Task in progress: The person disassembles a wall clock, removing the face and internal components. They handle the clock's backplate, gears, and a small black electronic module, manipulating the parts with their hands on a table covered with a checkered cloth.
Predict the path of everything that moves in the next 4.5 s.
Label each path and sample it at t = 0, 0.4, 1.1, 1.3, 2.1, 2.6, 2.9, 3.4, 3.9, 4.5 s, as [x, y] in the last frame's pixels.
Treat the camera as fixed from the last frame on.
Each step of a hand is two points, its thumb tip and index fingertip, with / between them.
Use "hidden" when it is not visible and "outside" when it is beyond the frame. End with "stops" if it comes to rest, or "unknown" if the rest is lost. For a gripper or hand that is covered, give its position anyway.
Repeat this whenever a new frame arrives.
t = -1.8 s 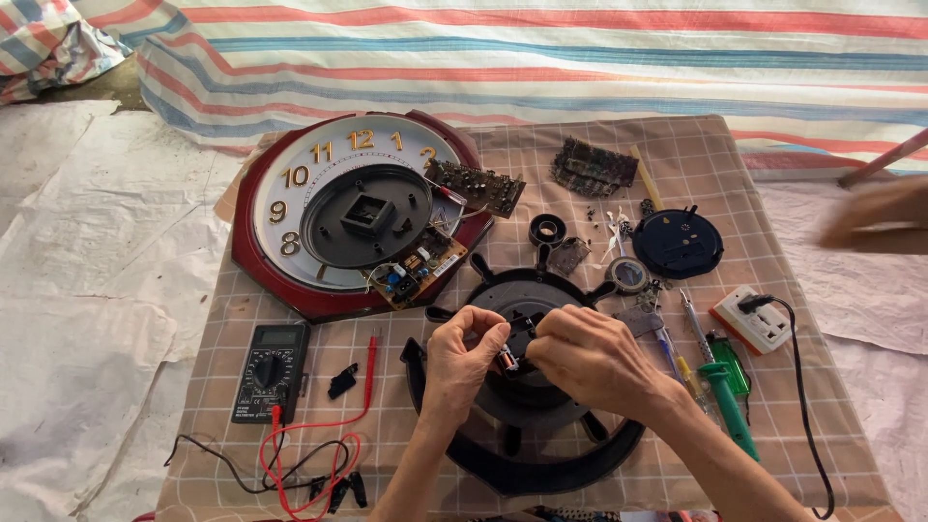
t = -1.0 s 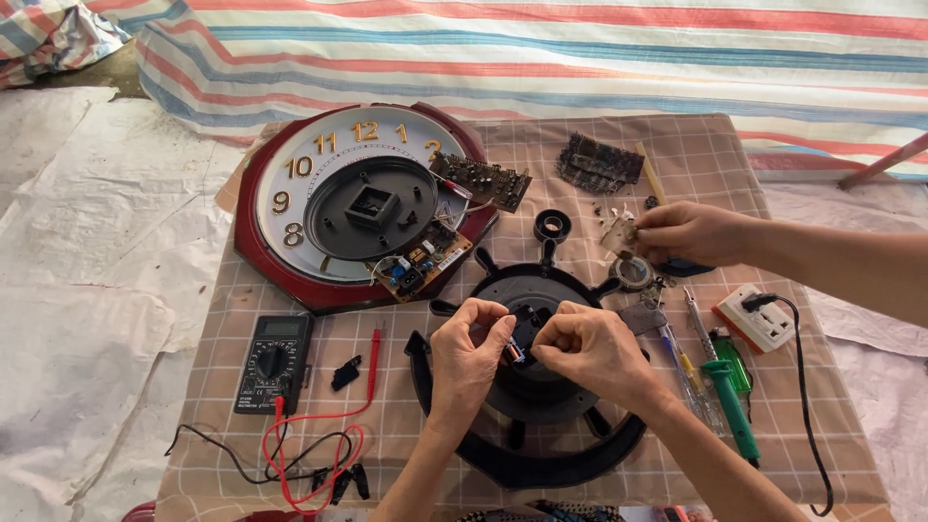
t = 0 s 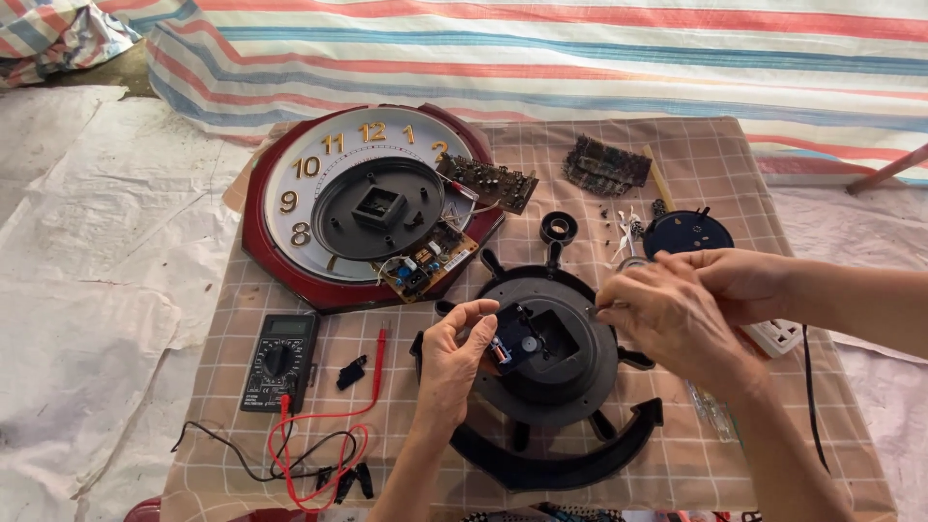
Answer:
black clock movement module: [513, 338] [516, 336] [525, 333] [527, 333] [529, 339] [534, 343] [536, 345] stops
translucent plastic movement cover: [576, 310] [561, 336] [535, 340] [538, 340] [538, 349] [542, 350] [542, 351] [547, 356] [593, 247] [600, 243]
left hand: [493, 313]/[498, 306] [488, 316]/[507, 307] [492, 316]/[521, 304] [493, 315]/[522, 304] [529, 350]/[531, 313] [501, 323]/[532, 312] [504, 324]/[529, 312] [509, 324]/[537, 319] [495, 325]/[521, 319] [499, 329]/[525, 319]
right hand: [640, 291]/[616, 302] [581, 327]/[576, 301] [554, 334]/[555, 315] [554, 331]/[556, 315] [559, 335]/[549, 328] [561, 336]/[551, 313] [546, 369]/[544, 319] [549, 379]/[555, 329] [587, 245]/[614, 226] [653, 335]/[660, 297]

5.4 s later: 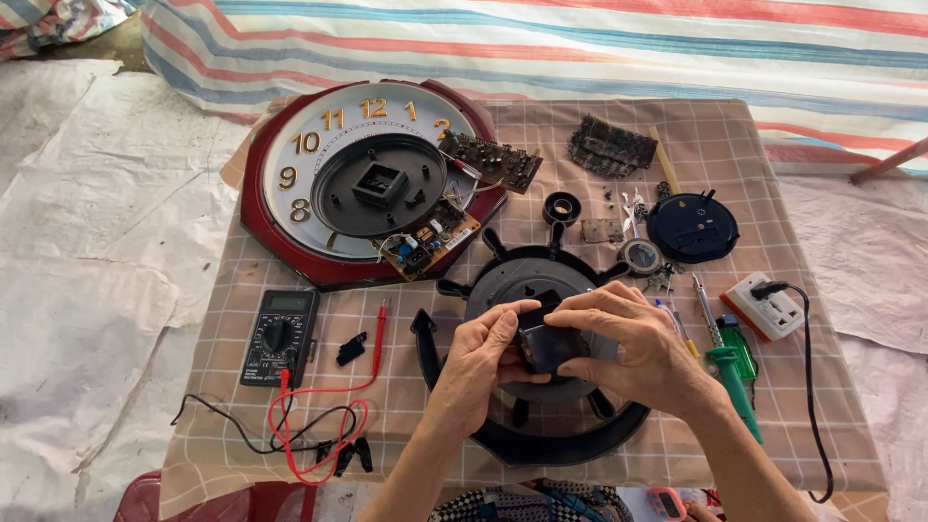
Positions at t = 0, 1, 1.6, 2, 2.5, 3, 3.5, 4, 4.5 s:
black clock movement module: [544, 339] [543, 350] [550, 353] [560, 355] [557, 368] [566, 393] [568, 391] [561, 390] [559, 393]
smoky translucent plastic movement cover: [555, 348] [553, 355] [567, 356] [586, 356] [587, 368] [600, 397] [586, 382] [569, 384] [559, 384]
left hand: [513, 312]/[541, 306] [530, 341]/[543, 312] [537, 346]/[551, 315] [577, 407]/[565, 333] [567, 381]/[561, 354] [522, 344]/[556, 371] [543, 390]/[567, 358] stops
right hand: [564, 379]/[551, 327] [586, 365]/[568, 311] [555, 402]/[567, 306] [558, 405]/[573, 314] [557, 419]/[570, 324] [604, 440]/[560, 349] [571, 452]/[593, 348] [591, 447]/[592, 357] [585, 446]/[587, 360]

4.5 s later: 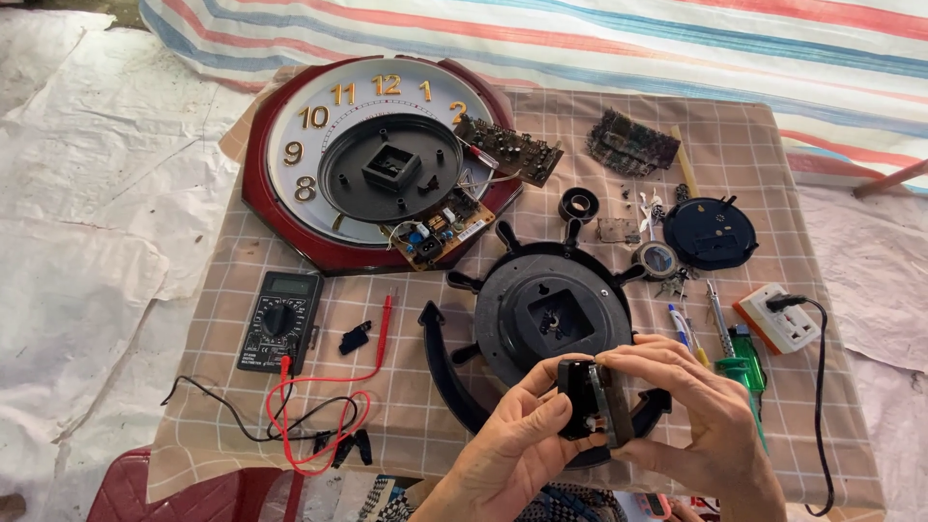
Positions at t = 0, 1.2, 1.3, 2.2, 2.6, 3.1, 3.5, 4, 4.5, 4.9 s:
black clock movement module: [581, 400] [566, 386] [567, 387] [583, 370] [586, 369] [602, 394] [609, 392] [606, 391] [612, 393] [602, 390]
smoky translucent plastic movement cover: [613, 405] [592, 391] [593, 393] [588, 379] [592, 375] [610, 402] [622, 404] [629, 407] [630, 406] [617, 403]
left hand: [567, 398]/[586, 362] [565, 393]/[561, 363] [564, 394]/[559, 366] [555, 368]/[573, 368] [576, 398]/[561, 332] [607, 453]/[593, 350] [612, 452]/[604, 350] [598, 430]/[601, 346] [602, 433]/[604, 345] [600, 422]/[599, 348]
right hand: [605, 456]/[612, 368] [586, 435]/[581, 356] [588, 437]/[579, 356] [595, 362]/[592, 335] [588, 387]/[584, 348] [611, 435]/[616, 381] [626, 430]/[627, 389] [642, 392]/[632, 387] [635, 388]/[626, 381] [616, 389]/[612, 378]

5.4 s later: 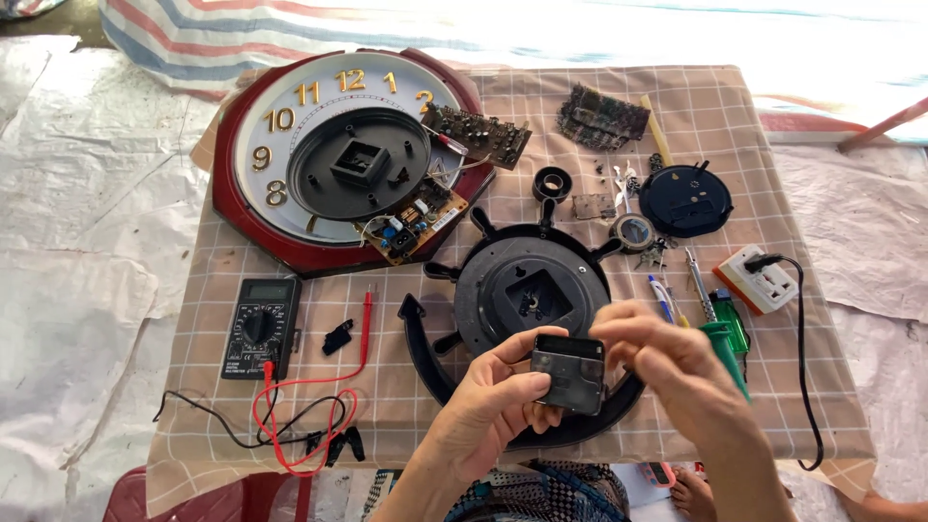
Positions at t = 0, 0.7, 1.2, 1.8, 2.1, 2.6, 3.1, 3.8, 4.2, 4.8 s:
black clock movement module: [567, 373] [568, 379] [561, 366] [572, 364] [578, 372] [550, 371] [557, 376] [523, 372] [520, 369] [542, 379]
translucent plastic movement cover: [592, 206] [592, 206] [592, 206] [592, 206] [592, 206] [592, 206] [592, 206] [586, 207] [582, 207] [560, 391]
smoky translucent plastic movement cover: [567, 383] [569, 388] [564, 376] [576, 378] [587, 387] [576, 373] [597, 334] [623, 283] stops
left hand: [543, 383]/[562, 334] [564, 379]/[573, 337] [557, 369]/[555, 324] [568, 392]/[564, 348] [552, 391]/[555, 375] [563, 374]/[580, 341] [524, 343]/[577, 334] [486, 344]/[537, 332] [486, 340]/[535, 330] [506, 320]/[568, 353]
right hand: [635, 353]/[596, 339] [602, 396]/[605, 373] [592, 386]/[593, 328] [588, 396]/[595, 378] [599, 398]/[602, 362] [567, 418]/[583, 343] [588, 391]/[613, 327] [593, 221]/[605, 199] [581, 217]/[592, 202] [578, 415]/[549, 367]

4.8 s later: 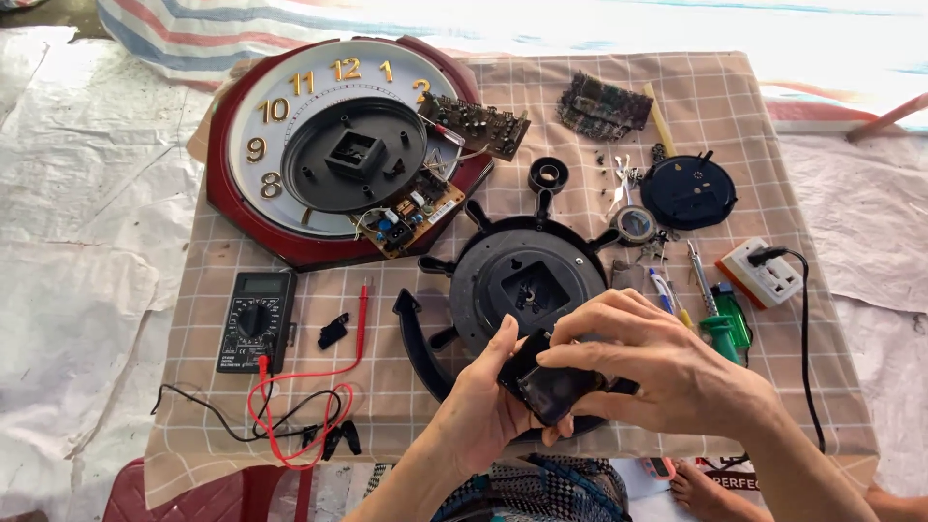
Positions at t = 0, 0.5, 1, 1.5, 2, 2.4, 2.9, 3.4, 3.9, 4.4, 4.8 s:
black clock movement module: [541, 376] [538, 380] [553, 375] [553, 380] [563, 383] [566, 388] [563, 396] [560, 393] [532, 368] [506, 361] [513, 358]
translucent plastic movement cover: [557, 389] [546, 397] [558, 384] [556, 381] [570, 386] [574, 388] [567, 396] [559, 397] [524, 376] [502, 365] [510, 365]
left hand: [504, 316]/[567, 349] [499, 312]/[576, 348] [507, 318]/[588, 366] [499, 323]/[575, 369] [537, 371]/[583, 371] [545, 412]/[582, 374] [544, 419]/[580, 378] [538, 420]/[573, 379] [492, 344]/[563, 354] [462, 328]/[558, 350] [468, 338]/[542, 344]
right hand: [576, 413]/[547, 364] [569, 424]/[536, 376] [584, 407]/[550, 357] [586, 410]/[554, 354] [593, 413]/[562, 353] [603, 414]/[564, 358] [605, 418]/[566, 364] [601, 425]/[561, 365] [552, 400]/[526, 348] [604, 339]/[588, 322] [537, 407]/[517, 339]

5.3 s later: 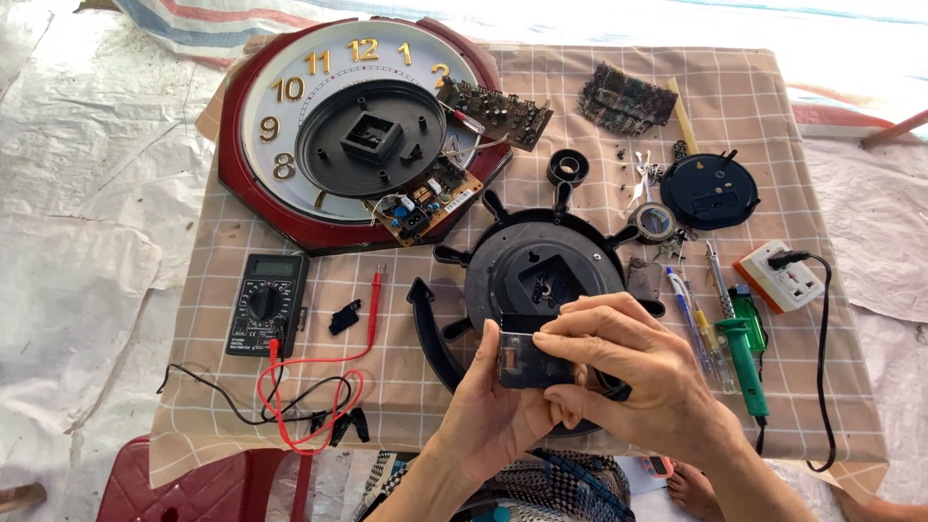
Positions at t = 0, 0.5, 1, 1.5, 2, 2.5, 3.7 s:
black clock movement module: [534, 351] [542, 376] [552, 404] [554, 383] [557, 377] [550, 375] [544, 360]
translucent plastic movement cover: [534, 361] [543, 392] [549, 421] [571, 403] [571, 402] [569, 398] [546, 370]
left hand: [485, 320]/[564, 340] [492, 367]/[563, 373] [501, 399]/[564, 391] [511, 364]/[572, 375] [517, 355]/[579, 366] [510, 353]/[577, 368] [498, 341]/[564, 356]
right hand: [557, 402]/[541, 352] [558, 419]/[553, 384] [566, 443]/[572, 410] [559, 439]/[560, 387] [566, 435]/[555, 393] [567, 433]/[551, 384] [543, 408]/[550, 348]

